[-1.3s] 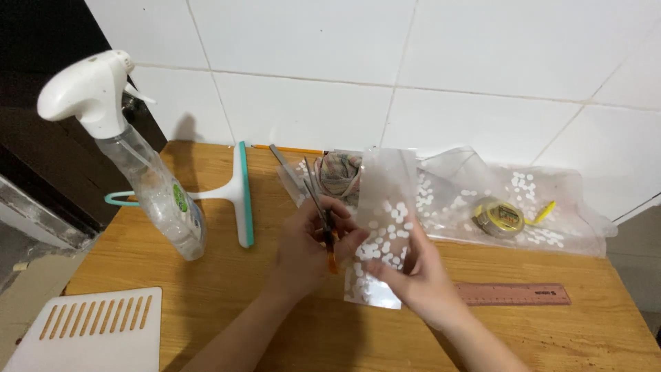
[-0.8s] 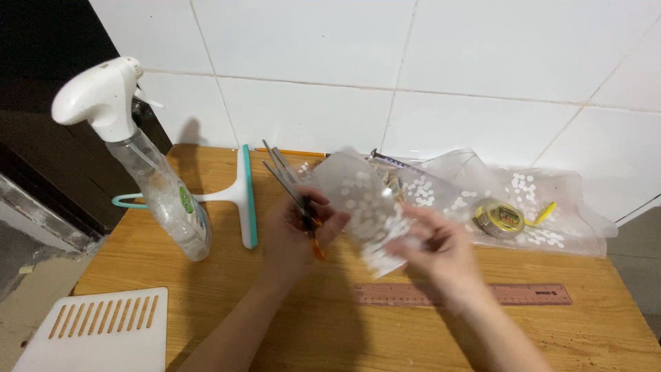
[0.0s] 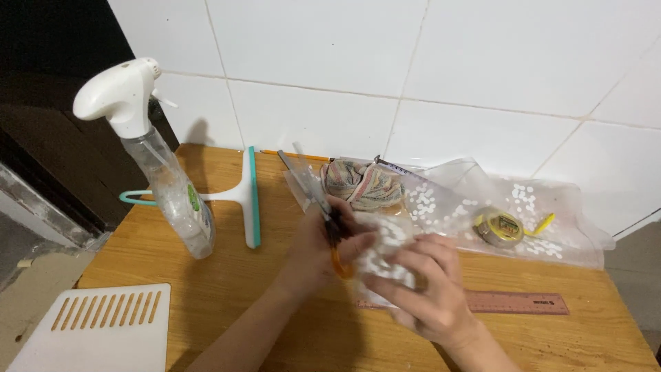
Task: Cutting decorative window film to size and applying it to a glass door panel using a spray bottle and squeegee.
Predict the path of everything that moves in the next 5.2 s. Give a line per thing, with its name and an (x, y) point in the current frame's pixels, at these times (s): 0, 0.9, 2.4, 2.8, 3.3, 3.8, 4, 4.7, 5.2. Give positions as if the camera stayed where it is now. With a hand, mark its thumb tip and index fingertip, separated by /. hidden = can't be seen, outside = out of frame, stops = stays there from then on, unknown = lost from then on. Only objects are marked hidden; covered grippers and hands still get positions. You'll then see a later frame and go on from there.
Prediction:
scissors with orange and black handles: (327, 215) (318, 207) (287, 207) (277, 212) (281, 209) (297, 213) (321, 223) (377, 264) (381, 268)
strip of frosted window film with white dots: (387, 253) (448, 223) (430, 219) (432, 223) (436, 224) (435, 218) (453, 228) (499, 198) (488, 195)
left hand: (372, 237)/(351, 217) (359, 224)/(344, 199) (346, 220)/(325, 191) (345, 230)/(324, 194) (347, 229)/(329, 196) (350, 223)/(335, 205) (368, 240)/(355, 222) (396, 291)/(382, 272) (398, 295)/(364, 285)
right hand: (370, 298)/(375, 276) (432, 230)/(471, 193) (456, 237)/(486, 194) (463, 240)/(490, 197) (481, 237)/(481, 213) (428, 250)/(433, 219) (426, 236)/(437, 246) (472, 213)/(491, 192) (452, 221)/(483, 187)

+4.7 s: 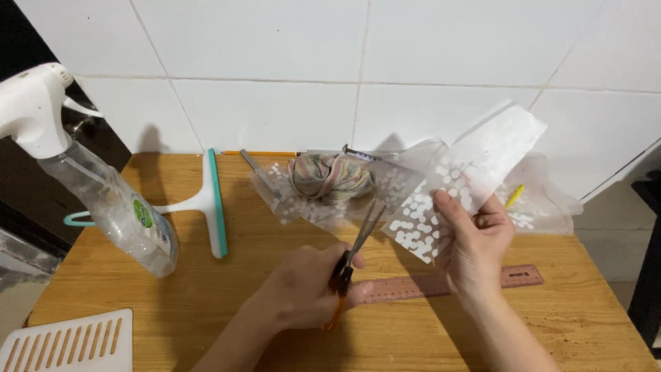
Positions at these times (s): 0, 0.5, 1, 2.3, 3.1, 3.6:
strip of frosted window film with white dots: (465, 178) (453, 177) (457, 174) (460, 173) (452, 176) (445, 179)
left hand: (370, 286)/(355, 267) (372, 289)/(338, 284) (367, 284)/(336, 284) (363, 278)/(336, 279) stops
right hand: (439, 196)/(457, 173) (419, 208)/(448, 168) (419, 208)/(452, 166) (417, 208)/(454, 166) (407, 213)/(443, 174) (403, 215)/(436, 176)

